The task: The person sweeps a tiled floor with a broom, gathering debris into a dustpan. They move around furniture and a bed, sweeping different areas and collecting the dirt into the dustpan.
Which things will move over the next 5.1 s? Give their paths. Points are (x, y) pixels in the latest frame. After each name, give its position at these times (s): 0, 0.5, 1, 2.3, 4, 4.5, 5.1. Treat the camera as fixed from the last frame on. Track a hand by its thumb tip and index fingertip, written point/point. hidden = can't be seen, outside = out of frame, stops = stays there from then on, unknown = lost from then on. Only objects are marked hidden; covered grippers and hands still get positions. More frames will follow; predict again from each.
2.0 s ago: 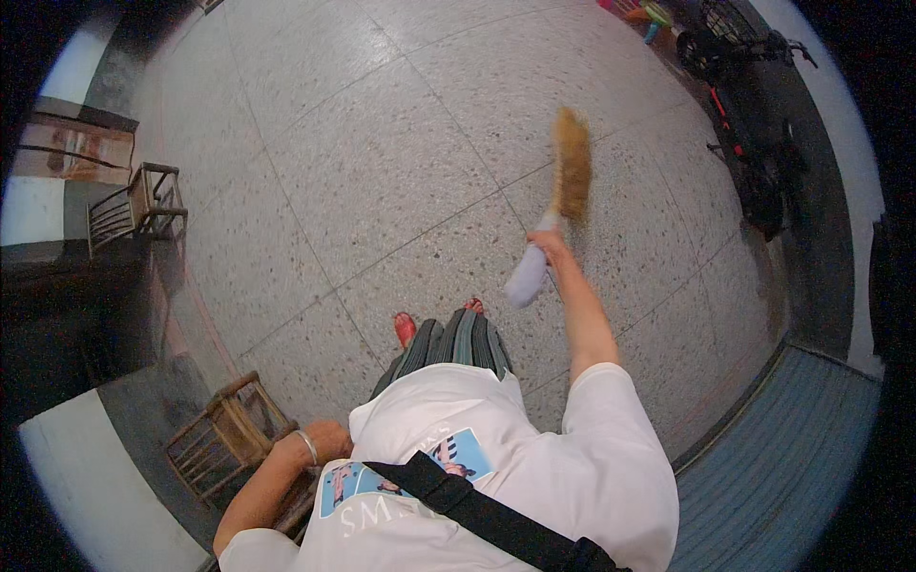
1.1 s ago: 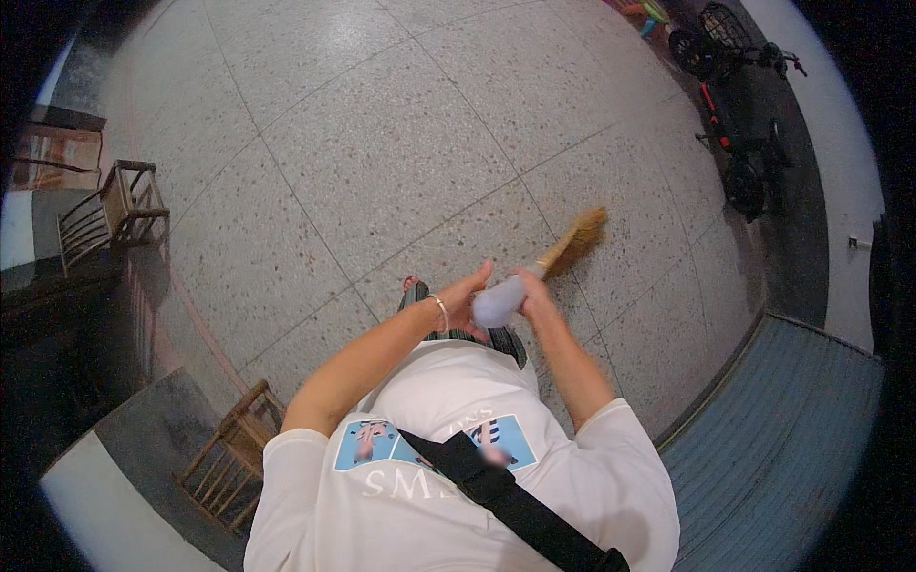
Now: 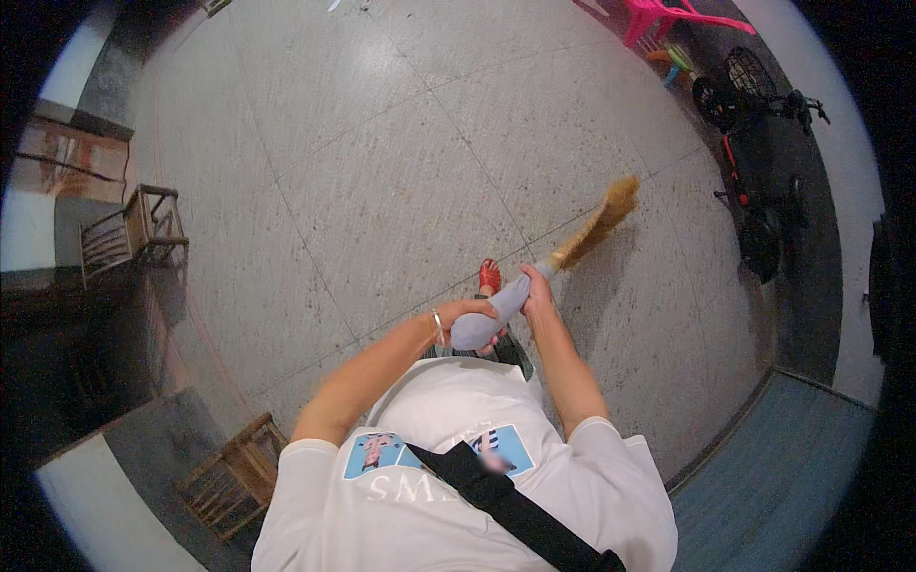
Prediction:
straw broom with a pale wrapped handle: (555, 262) (484, 184) (576, 174) (514, 47) outside outside outside
left hand: (495, 311)/(505, 322) (468, 260)/(470, 261) (527, 234)/(530, 252) (477, 58)/(472, 77) outside outside outside
right hand: (522, 266)/(521, 269) (444, 215)/(458, 214) (528, 200)/(534, 203) (468, 73)/(482, 87) (504, 1)/(515, 8) outside outside

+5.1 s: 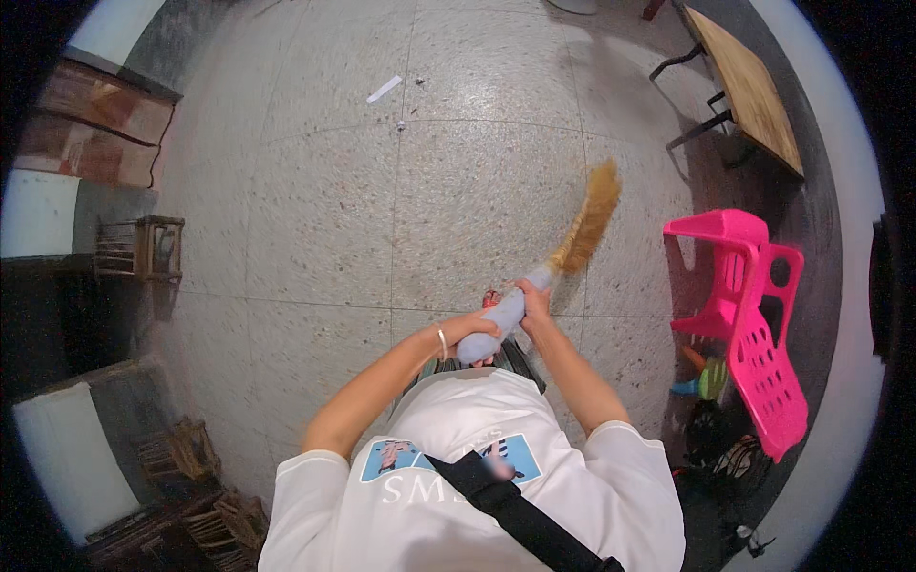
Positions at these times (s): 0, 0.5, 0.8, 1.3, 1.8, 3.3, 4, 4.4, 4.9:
straw broom with a pale wrapped handle: (554, 265) (459, 210) (445, 160) (459, 128) (387, 75) (494, 372) (475, 216) (499, 278) (474, 191)
left hand: (497, 333)/(502, 321) (436, 298)/(432, 279) (420, 245)/(419, 222) (407, 156)/(418, 162) (386, 114)/(379, 117) (562, 300)/(542, 331) (578, 207)/(550, 225) (571, 212)/(570, 216) (579, 182)/(558, 196)
right hand: (514, 281)/(534, 279) (428, 251)/(452, 248) (422, 202)/(442, 195) (438, 160)/(456, 164) (382, 116)/(394, 114) (539, 344)/(533, 346) (526, 235)/(511, 229) (537, 264)/(526, 266) (526, 214)/(508, 210)

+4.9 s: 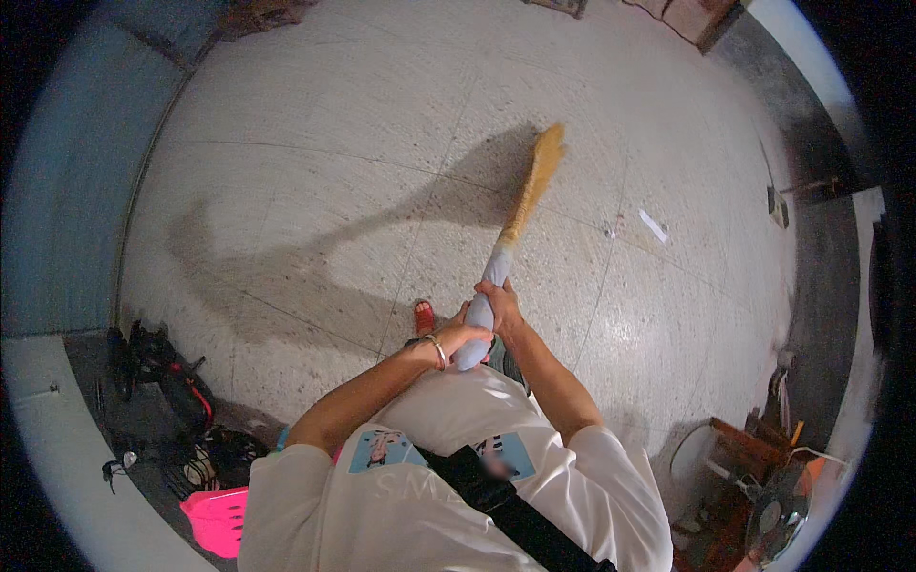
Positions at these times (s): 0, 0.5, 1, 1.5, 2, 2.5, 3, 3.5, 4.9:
straw broom with a pale wrapped handle: (508, 239) (342, 189) (350, 183) (296, 134) (333, 87) (396, 79) (357, 78) (343, 45) (472, 1)
left hand: (489, 336)/(484, 317) (376, 260)/(366, 250) (345, 259)/(343, 239) (296, 192)/(298, 181) (341, 121)/(340, 118) (340, 128)/(353, 120) (318, 126)/(330, 112) (299, 84)/(313, 78) (418, 8)/(431, 11)
right hand: (476, 287)/(487, 275) (355, 255)/(354, 237) (336, 245)/(338, 243) (291, 183)/(304, 179) (338, 126)/(336, 129) (357, 115)/(368, 118) (329, 110)/(341, 113) (313, 76)/(328, 75) (434, 11)/(444, 23)

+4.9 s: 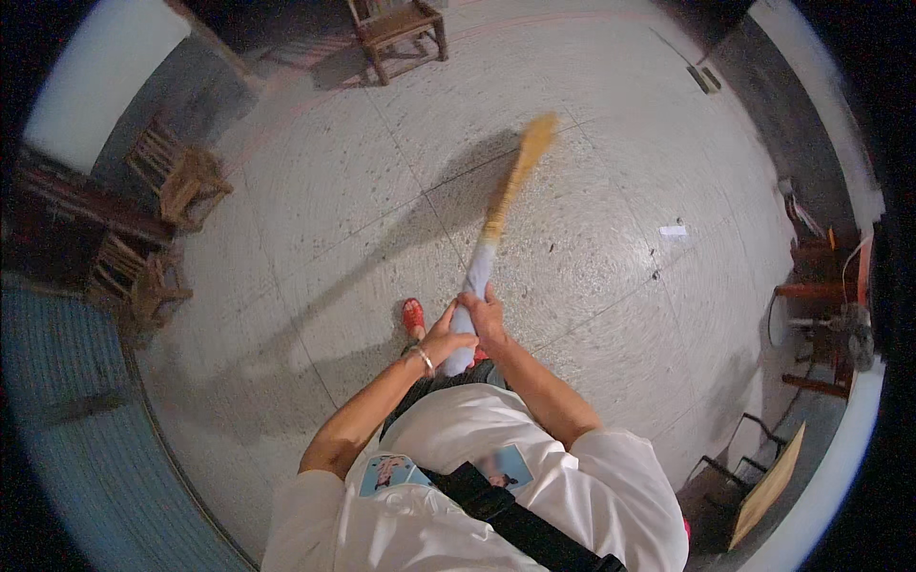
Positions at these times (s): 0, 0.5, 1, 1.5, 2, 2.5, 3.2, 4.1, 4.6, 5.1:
straw broom with a pale wrapped handle: (490, 237) (416, 199) (444, 137) (487, 104) (523, 69) (539, 62) (479, 149) (492, 88) (529, 26) (545, 120)
left hand: (474, 338)/(460, 300) (436, 280)/(425, 258) (427, 220)/(422, 195) (507, 152)/(492, 143) (515, 112)/(508, 105) (478, 75)/(493, 74) (437, 78)/(453, 103) (429, 21)/(453, 41) outside/(487, 11) (493, 50)/(512, 80)
right hand: (462, 296)/(471, 287) (416, 247)/(422, 245) (419, 186)/(439, 185) (482, 149)/(490, 155) (504, 101)/(513, 111) (494, 78)/(504, 92) (458, 130)/(455, 141) (454, 70)/(451, 81) (492, 24)/(493, 34) (520, 104)/(521, 129)

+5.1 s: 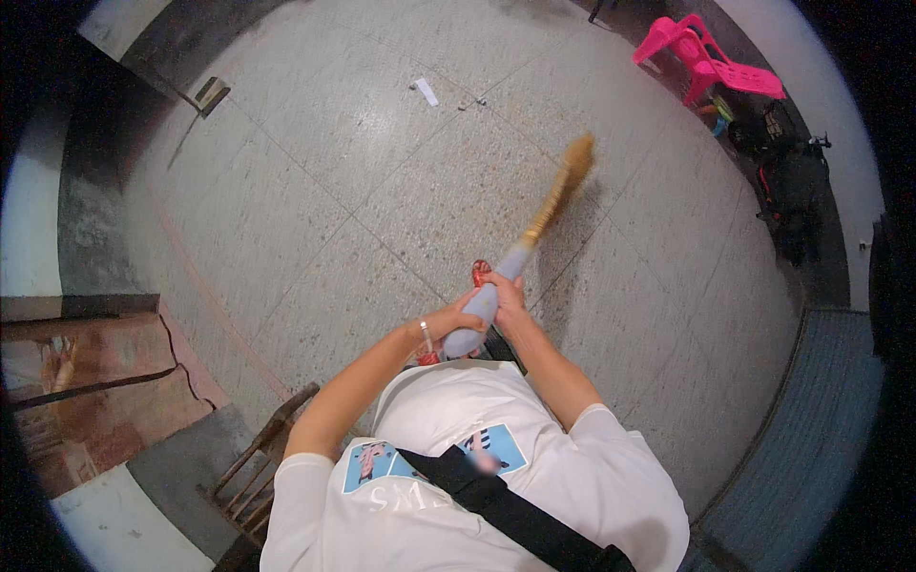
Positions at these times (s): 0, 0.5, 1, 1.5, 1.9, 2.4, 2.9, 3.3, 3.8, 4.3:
straw broom with a pale wrapped handle: (528, 240) (563, 190) (460, 133) (423, 173) (351, 183) (426, 86) (451, 65) (365, 74) (333, 70) (297, 120)
white paper strip: (426, 92) (426, 92) (427, 57) (254, 132) stops
left hand: (484, 326)/(483, 292) (534, 209)/(536, 220) (467, 179)/(474, 187) (408, 244)/(405, 233) (346, 251)/(342, 240) (407, 147)/(399, 149) (396, 84)/(401, 98) (368, 91)/(378, 95) (352, 84)/(354, 98) (281, 148)/(288, 158)
right hand: (485, 276)/(504, 268) (522, 210)/(539, 215) (441, 183)/(457, 170) (399, 234)/(430, 219) (336, 238)/(361, 221) (415, 135)/(428, 128) (429, 86)/(441, 85) (365, 103)/(377, 92) (344, 109)/(352, 105) (289, 172)/(301, 173)

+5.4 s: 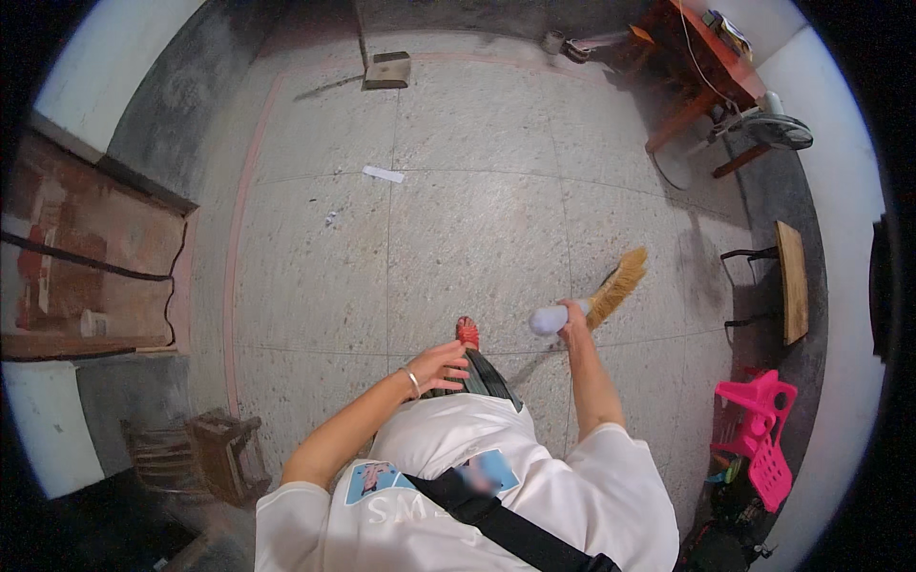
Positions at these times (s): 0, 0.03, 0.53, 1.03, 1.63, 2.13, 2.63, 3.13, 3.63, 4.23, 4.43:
straw broom with a pale wrapped handle: (591, 306) (598, 302) (510, 212) (440, 194) (595, 198) (664, 207) (619, 168) (633, 105) (600, 88) (560, 48) (543, 53)
white paper strip: (384, 174) (384, 174) (384, 174) (335, 174) (315, 180) stops
left hand: (461, 351)/(461, 345) (461, 347)/(463, 342) (452, 306)/(456, 306) (495, 250)/(504, 261) (515, 185)/(515, 193) (556, 150)/(552, 158) (590, 131)/(586, 139) (578, 87)/(576, 95) (542, 65)/(542, 72) (544, 58)/(541, 65) (554, 66)/(551, 73)
right hand: (556, 303)/(559, 304) (560, 297)/(563, 299) (480, 239)/(497, 233) (459, 245)/(457, 232) (592, 245)/(593, 245) (643, 214)/(648, 225) (619, 195)/(628, 194) (632, 125)/(638, 125) (611, 110)/(617, 105) (579, 69)/(577, 61) (563, 74)/(559, 66)

